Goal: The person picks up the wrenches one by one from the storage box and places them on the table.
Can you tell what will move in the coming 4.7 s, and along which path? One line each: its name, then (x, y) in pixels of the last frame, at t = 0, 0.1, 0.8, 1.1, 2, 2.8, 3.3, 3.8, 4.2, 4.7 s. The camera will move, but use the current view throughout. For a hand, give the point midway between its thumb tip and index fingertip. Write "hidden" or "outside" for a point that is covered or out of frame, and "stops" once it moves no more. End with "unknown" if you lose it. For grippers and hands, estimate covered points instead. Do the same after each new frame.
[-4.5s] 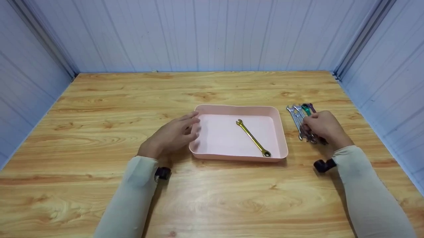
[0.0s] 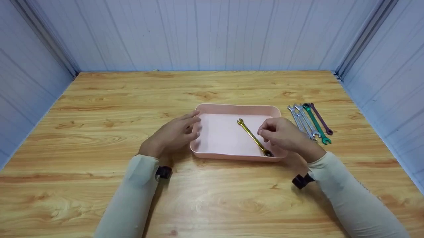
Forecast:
right hand: (257, 133) (256, 134) (253, 142) (254, 142) (255, 144) (257, 145) (258, 146) (256, 144) stops

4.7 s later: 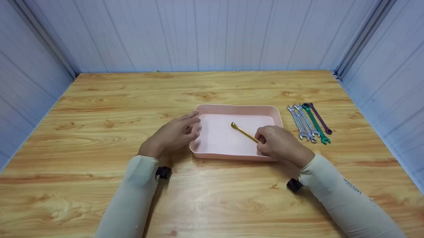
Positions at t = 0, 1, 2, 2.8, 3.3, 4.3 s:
gold wrench: (251, 137) (252, 138) (252, 136) (254, 129) (259, 122) (275, 112)
right hand: (257, 142) (257, 142) (257, 141) (259, 134) (265, 128) (278, 117)

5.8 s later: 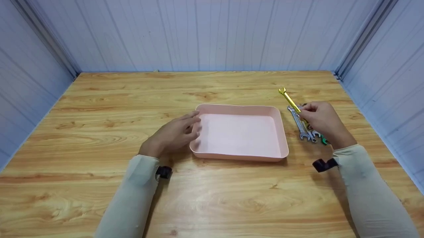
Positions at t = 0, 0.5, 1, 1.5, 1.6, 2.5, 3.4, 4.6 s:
gold wrench: (296, 108) (300, 112) (298, 118) (298, 120) (298, 121) (289, 125) stops
right hand: (296, 111) (300, 115) (299, 120) (299, 122) (296, 120) (290, 123) stops

